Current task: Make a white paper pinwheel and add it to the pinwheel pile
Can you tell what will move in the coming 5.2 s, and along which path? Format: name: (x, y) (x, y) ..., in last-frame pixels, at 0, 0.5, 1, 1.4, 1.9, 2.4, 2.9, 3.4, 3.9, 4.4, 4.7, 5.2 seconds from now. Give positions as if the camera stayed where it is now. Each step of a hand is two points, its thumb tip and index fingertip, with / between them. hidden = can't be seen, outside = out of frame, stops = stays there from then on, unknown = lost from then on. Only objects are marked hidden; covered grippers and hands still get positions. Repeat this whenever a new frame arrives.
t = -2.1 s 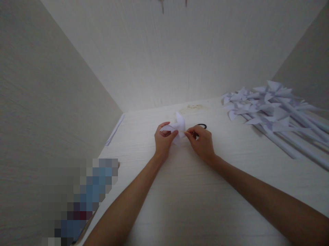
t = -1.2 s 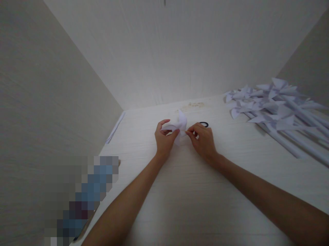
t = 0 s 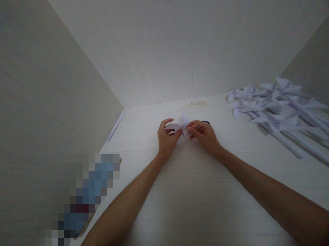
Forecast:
right hand: (187, 129)/(192, 133) (187, 129)/(193, 133) (188, 128)/(192, 131) (188, 129)/(192, 131) (189, 126)/(193, 130) (189, 127)/(193, 132) (187, 130)/(188, 134) (186, 133)/(184, 132) stops

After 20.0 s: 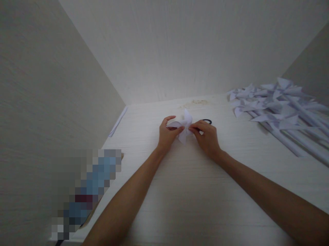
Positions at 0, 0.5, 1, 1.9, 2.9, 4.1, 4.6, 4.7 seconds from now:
left hand: (185, 128)/(176, 118) (186, 129)/(176, 118) (184, 127)/(176, 118) (183, 127)/(176, 119) (183, 128)/(176, 118) (184, 128)/(177, 118) (182, 128)/(179, 123) (183, 128)/(179, 124)

